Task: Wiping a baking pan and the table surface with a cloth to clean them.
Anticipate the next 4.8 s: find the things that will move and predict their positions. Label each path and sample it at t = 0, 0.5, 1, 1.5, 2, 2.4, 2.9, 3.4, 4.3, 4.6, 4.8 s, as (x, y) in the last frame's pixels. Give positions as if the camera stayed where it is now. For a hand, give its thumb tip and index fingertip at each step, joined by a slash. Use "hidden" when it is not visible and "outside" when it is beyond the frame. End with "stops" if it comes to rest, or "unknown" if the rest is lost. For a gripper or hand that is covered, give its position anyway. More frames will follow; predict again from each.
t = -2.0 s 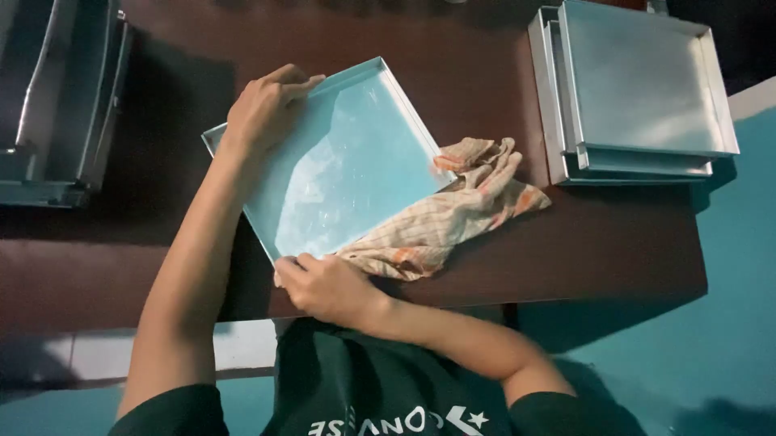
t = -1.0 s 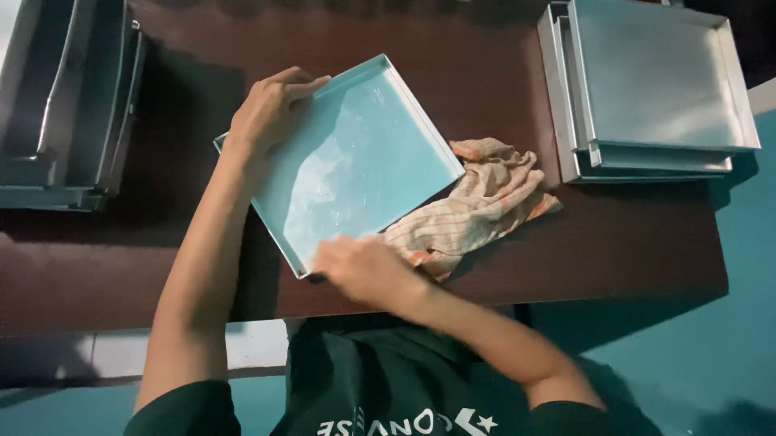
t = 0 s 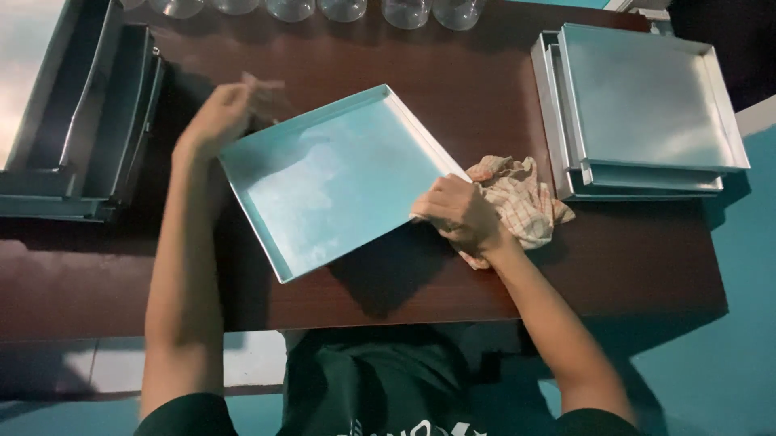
shallow rectangular metal baking pan: (343, 179) (352, 89) (353, 114) (341, 151) (343, 174) (330, 188) stops
beige and orange checked cloth: (515, 206) (496, 221) (492, 220) (487, 228) (490, 205) (484, 212) (481, 213) (481, 213) (483, 209) (474, 204) (481, 209)
left hand: (253, 75)/(285, 89) (206, 70)/(247, 47) (251, 60)/(259, 90) (276, 87)/(270, 117) (316, 149)/(296, 101) (313, 147)/(317, 99) (352, 156)/(347, 117) (358, 157)/(354, 118) stops
right hand: (428, 201)/(415, 215) (459, 172)/(452, 148) (434, 169)/(449, 189) (440, 245)/(447, 183) (477, 155)/(474, 124) (440, 159)/(434, 151) (438, 158)/(430, 135) (409, 175)/(414, 166) (414, 174)/(418, 174) (406, 142)/(406, 134) (416, 182)/(414, 174)

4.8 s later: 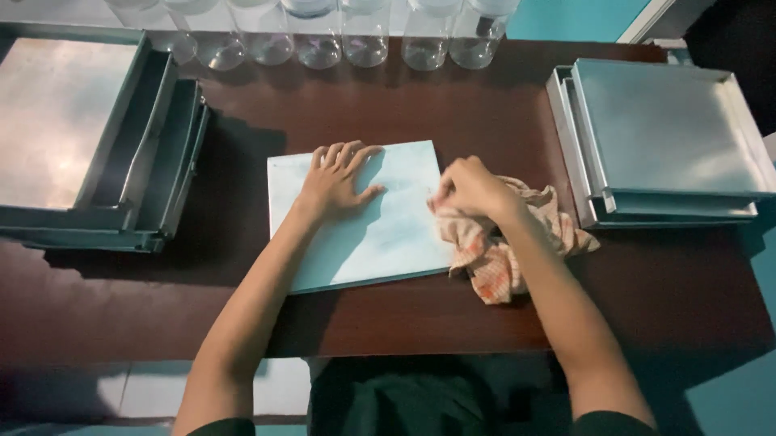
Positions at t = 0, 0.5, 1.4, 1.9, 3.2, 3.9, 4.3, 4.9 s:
beige and orange checked cloth: (503, 236) (502, 241) (497, 233) (500, 238) (500, 233) (525, 244) (520, 246) (511, 231)
right hand: (438, 211)/(436, 203) (437, 211)/(433, 200) (427, 170)/(428, 162) (430, 188)/(432, 179) (420, 162)/(424, 158) (423, 270)/(423, 262) (437, 275)/(428, 264) (405, 188)/(397, 183)

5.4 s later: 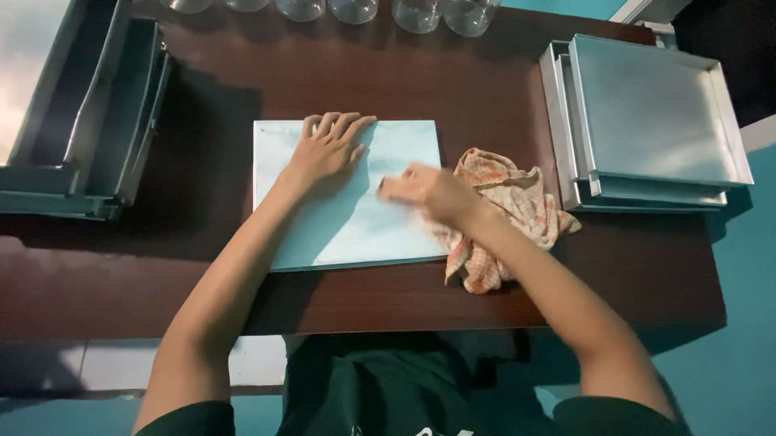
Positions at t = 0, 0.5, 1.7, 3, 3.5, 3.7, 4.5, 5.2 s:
shallow rectangular metal baking pan: (348, 194) (348, 198) (349, 195) (348, 198) (350, 200) (353, 202) (369, 197) (330, 223)
beige and orange checked cloth: (500, 216) (493, 216) (505, 205) (501, 201) (496, 209) (502, 200) (505, 209) (487, 221)
left hand: (362, 148)/(368, 121) (333, 123)/(333, 127) (333, 121)/(332, 125) (333, 124)/(334, 125) (334, 123)/(335, 124) (339, 129)/(339, 129) (327, 170)/(301, 118) (347, 138)/(358, 122)
right hand: (401, 192)/(390, 194) (384, 173)/(379, 165) (394, 202)/(380, 200) (353, 215)/(346, 212) (360, 255)/(339, 267) (380, 189)/(354, 188) (420, 147)/(427, 150) (387, 167)/(378, 153)

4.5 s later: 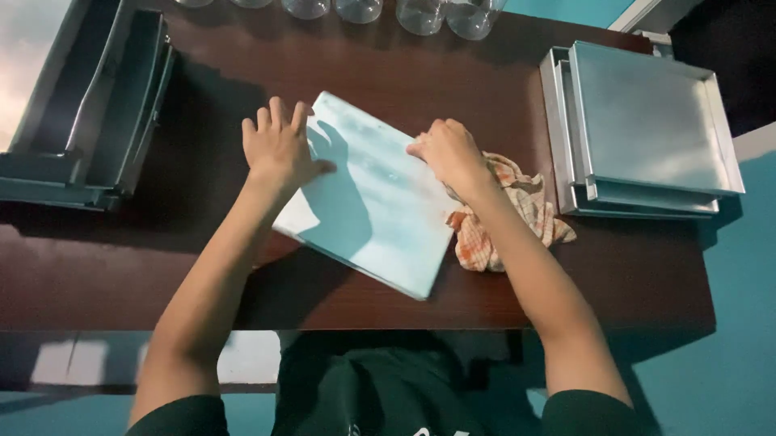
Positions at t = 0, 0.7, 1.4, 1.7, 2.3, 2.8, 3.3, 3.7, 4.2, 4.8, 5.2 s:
shallow rectangular metal baking pan: (370, 196) (330, 221) (330, 219) (330, 219) (331, 219) (333, 220) (336, 214) (332, 157) (343, 166) stops
beige and orange checked cloth: (503, 212) (486, 222) (504, 225) (481, 226) (483, 219) (500, 225) (482, 213) (489, 221) (479, 224) (487, 208) (487, 207)
left hand: (328, 168)/(304, 116) (350, 137)/(361, 122) (350, 139)/(361, 121) (354, 142)/(365, 124) (353, 141)/(364, 122) (356, 142)/(366, 125) (348, 126)/(347, 88) (328, 137)/(311, 113) (334, 138)/(348, 112) (336, 132)/(347, 100) (329, 130)/(346, 98)
right hand: (421, 148)/(428, 151) (389, 166)/(380, 153) (388, 252)/(372, 258) (387, 172)/(371, 168) (388, 180)/(366, 178) (381, 265)/(361, 271) (395, 155)/(380, 135) (424, 184)/(426, 168) (420, 147)/(424, 146) (370, 116)/(363, 115) (369, 121)/(359, 114)

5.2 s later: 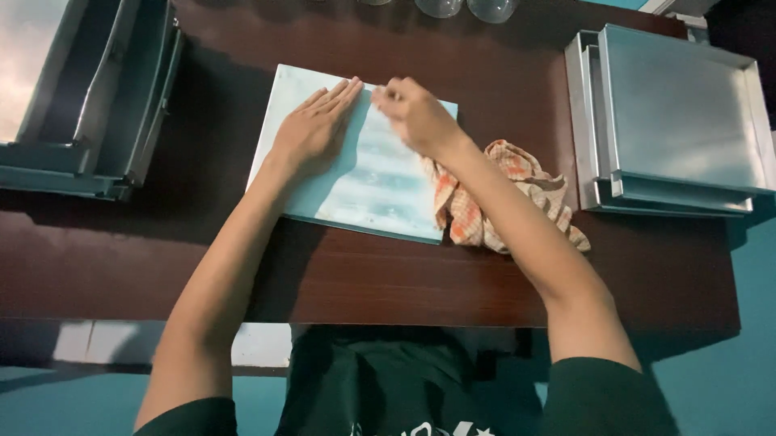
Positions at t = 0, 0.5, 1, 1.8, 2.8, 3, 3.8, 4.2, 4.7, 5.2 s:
beige and orange checked cloth: (506, 201) (506, 201) (512, 201) (500, 209) (525, 227) (521, 228) (511, 209) (500, 208) (502, 209) (483, 199)
right hand: (385, 108)/(375, 100) (378, 114)/(378, 131) (356, 147)/(364, 159) (448, 114)/(442, 105) (418, 230)/(453, 255) (391, 235)/(373, 237) (355, 125)/(352, 127) (374, 110)/(372, 110) (389, 129)/(388, 137) (411, 83)/(410, 93)

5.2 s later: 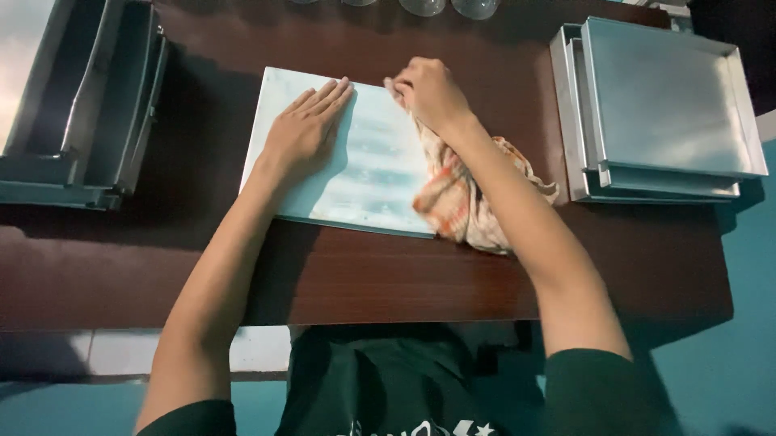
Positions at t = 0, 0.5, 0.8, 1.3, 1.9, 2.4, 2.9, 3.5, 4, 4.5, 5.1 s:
shallow rectangular metal baking pan: (346, 153) (347, 153) (350, 155) (350, 153) (330, 171) (348, 186) (342, 186) (346, 185) stops
beige and orange checked cloth: (475, 194) (474, 194) (504, 203) (496, 200) (497, 205) (479, 204) (501, 218) (502, 220) (499, 221) (476, 215) (471, 204)
left hand: (335, 118)/(352, 86) (339, 117)/(352, 83) (342, 118)/(358, 86) (341, 119)/(358, 87) (330, 113)/(318, 90) (358, 134)/(365, 96) (355, 130)/(360, 92) (347, 119)/(365, 96) (346, 118)/(363, 94) (348, 120)/(364, 96) (348, 123)/(351, 83)
right hand: (399, 81)/(398, 91) (413, 99)/(414, 94) (409, 213)/(398, 201) (369, 180)/(368, 188) (403, 173)/(402, 163) (404, 99)/(393, 102) (421, 230)/(423, 238) (356, 222)/(349, 222) (364, 158)/(354, 163) (371, 126)/(377, 137) (403, 100)/(399, 90)

